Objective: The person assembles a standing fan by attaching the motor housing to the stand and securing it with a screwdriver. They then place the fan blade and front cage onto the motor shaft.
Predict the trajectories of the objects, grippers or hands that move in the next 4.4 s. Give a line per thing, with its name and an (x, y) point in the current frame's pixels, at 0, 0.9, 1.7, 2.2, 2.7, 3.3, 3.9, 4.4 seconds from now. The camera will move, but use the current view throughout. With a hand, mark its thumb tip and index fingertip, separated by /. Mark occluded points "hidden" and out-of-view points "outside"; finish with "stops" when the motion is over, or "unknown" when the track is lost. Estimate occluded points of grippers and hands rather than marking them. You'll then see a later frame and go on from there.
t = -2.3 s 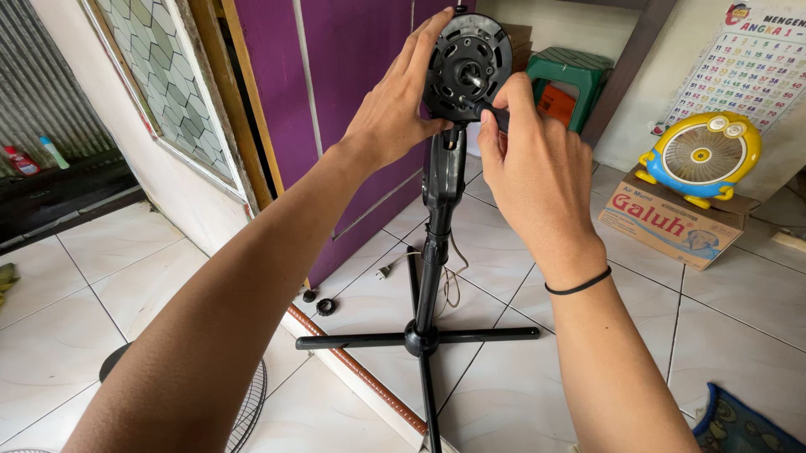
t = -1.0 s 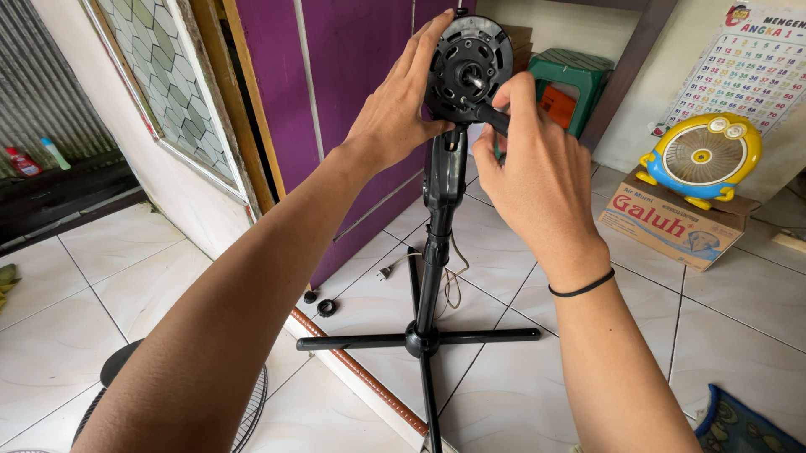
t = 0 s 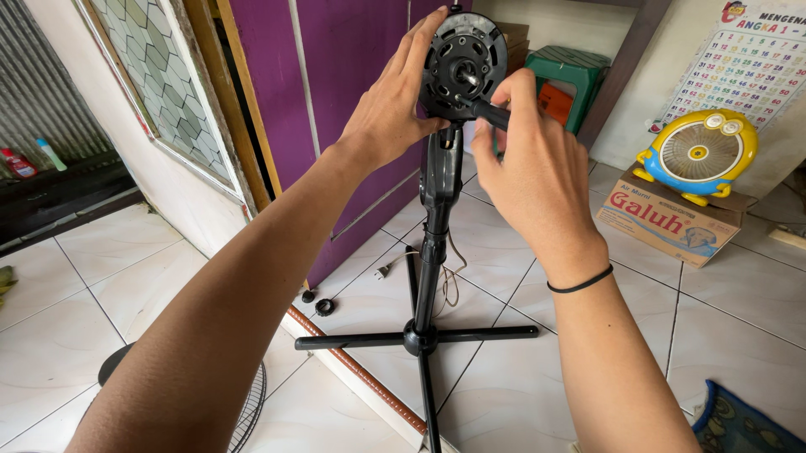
black-handled screwdriver: (496, 116) (496, 115) (498, 117) (494, 115) (493, 114) (499, 118) (479, 116) (482, 111)

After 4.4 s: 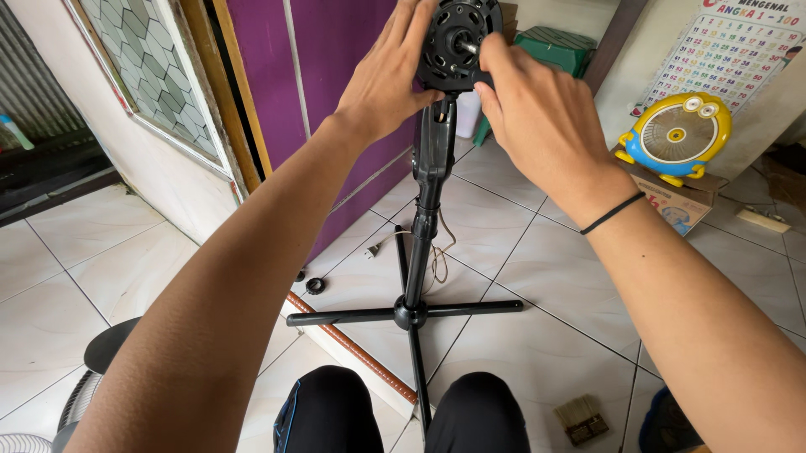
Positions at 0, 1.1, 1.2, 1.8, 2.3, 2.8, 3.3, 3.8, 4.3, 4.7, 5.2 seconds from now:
left hand: (437, 99)/outside (433, 97)/(461, 20) stops
right hand: (478, 89)/(496, 70) (489, 95)/(501, 80) (502, 92)/(503, 73) (480, 89)/(494, 69) (478, 97)/(491, 81) (479, 79)/(492, 63) (474, 93)/(485, 64) (476, 86)/(493, 65) (476, 84)/(487, 64) (496, 94)/(489, 71) (482, 89)/(492, 76)

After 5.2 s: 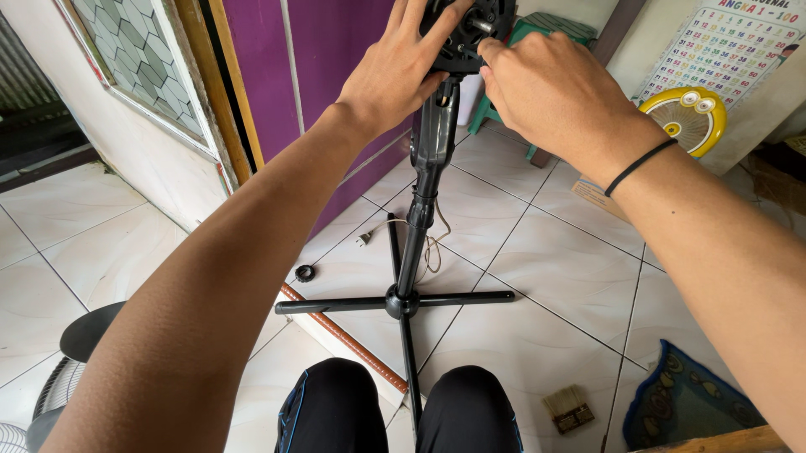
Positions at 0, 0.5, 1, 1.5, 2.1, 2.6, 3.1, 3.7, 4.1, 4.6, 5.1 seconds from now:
black-handled screwdriver: (501, 61) (501, 63) (493, 61) hidden hidden hidden (507, 72) (480, 128) (458, 203) (413, 212) (337, 217)
black fan motor housing: (469, 26) (466, 23) (465, 21) (466, 20) (468, 27) (471, 24) (466, 37) (465, 60) hidden hidden hidden
left hand: (435, 75)/outside (436, 75)/outside (435, 77)/outside (434, 77)/outside (438, 75)/outside (439, 81)/(471, 1) (437, 85)/(455, 3) (419, 157)/(420, 97) (399, 213)/(393, 169) (358, 224)/(347, 187) (291, 238)/(277, 206)
right hand: (490, 71)/(500, 58) (491, 79)/(503, 41) (485, 64)/(497, 49) (504, 68)/(502, 57) (487, 77)/(500, 46) (496, 84)/(493, 72) (497, 74)/(497, 58) (476, 138)/(483, 137) (454, 206)/(450, 187) (408, 218)/(403, 178) (331, 222)/(325, 194)

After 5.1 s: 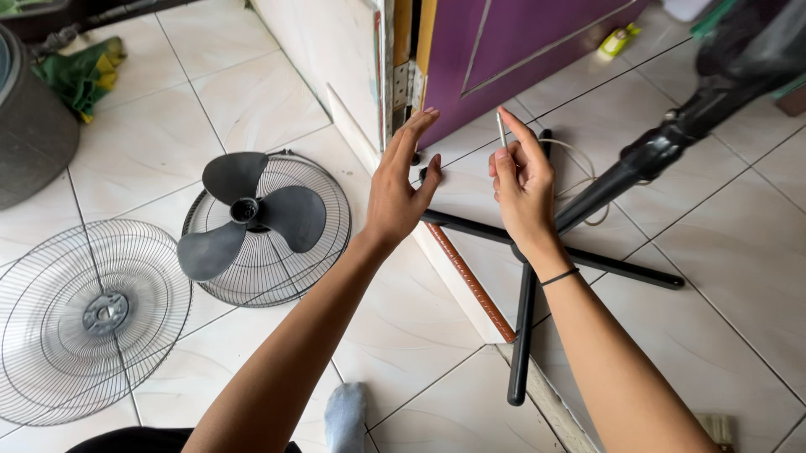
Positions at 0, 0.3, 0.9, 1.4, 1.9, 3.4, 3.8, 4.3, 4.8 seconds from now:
black-handled screwdriver: (505, 148) (462, 153) hidden hidden hidden (433, 147) (459, 161) (513, 185) (568, 203)
small silver screw: hidden hidden hidden hidden hidden hidden hidden (478, 165) (536, 157)
left hand: (437, 161)/(434, 114) (411, 165)/(406, 125) (395, 154)/(388, 132) (385, 156)/(379, 142) (384, 160)/(380, 146) (406, 155)/(404, 143) (427, 156)/(424, 145) (476, 173)/(478, 161) (521, 151)/(528, 170)
right hand: (495, 153)/(498, 112) (455, 156)/(452, 122) (418, 145)/(412, 139) (415, 140)/(412, 136) (412, 140)/(409, 132) (413, 146)/(414, 148) (435, 149)/(436, 165) (489, 164)/(486, 180) (564, 206)/(555, 155)

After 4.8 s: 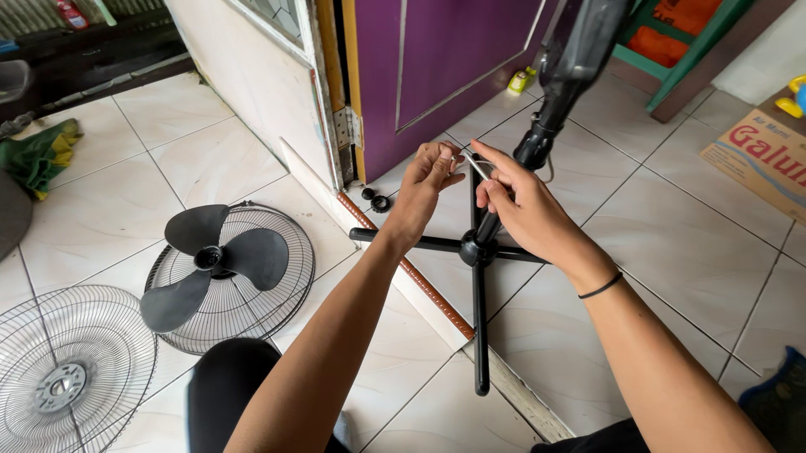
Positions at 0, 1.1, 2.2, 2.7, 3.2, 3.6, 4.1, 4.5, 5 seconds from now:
black-handled screwdriver: (490, 182) (543, 189) (611, 182) (645, 176) (680, 160) (703, 119) outside outside outside
small silver screw: (458, 151) hidden hidden hidden (661, 104) (690, 57) hidden hidden hidden
left hand: (446, 148)/(457, 165) (516, 149)/(516, 166) (588, 134)/(579, 160) (630, 116)/(614, 145) outside outside outside outside outside
right hand: (486, 185)/(472, 146) (537, 190)/(523, 163) (608, 187)/(584, 149) (639, 175)/(620, 130) (681, 158)/(662, 110) (707, 114)/(689, 63) outside outside outside

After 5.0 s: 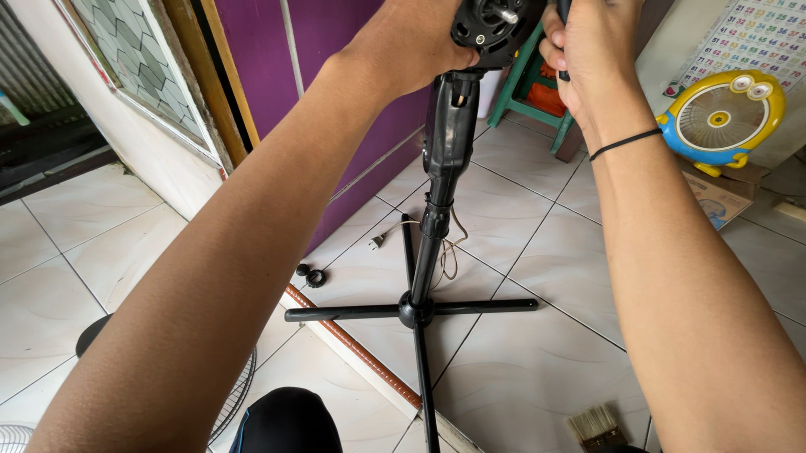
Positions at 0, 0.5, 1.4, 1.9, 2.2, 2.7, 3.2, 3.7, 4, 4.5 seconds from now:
black-handled screwdriver: (563, 10) (567, 18) (595, 40) (576, 26) (554, 24) (539, 12) (534, 5) outside outside outside
black fan motor housing: (496, 25) (500, 33) (491, 19) (484, 14) stops
left hand: (473, 59)/(471, 19) (474, 62)/(465, 40) (461, 96)/outside (461, 94)/outside (459, 96)/outside (459, 90)/outside (460, 88)/outside (456, 86)/outside (457, 87)/outside (460, 91)/outside
right hand: outside outside/(578, 15) (592, 46)/outside (578, 39)/outside (540, 34)/outside (522, 21)/outside (529, 13)/outside (523, 1)/outside (523, 20)/(537, 1) unknown

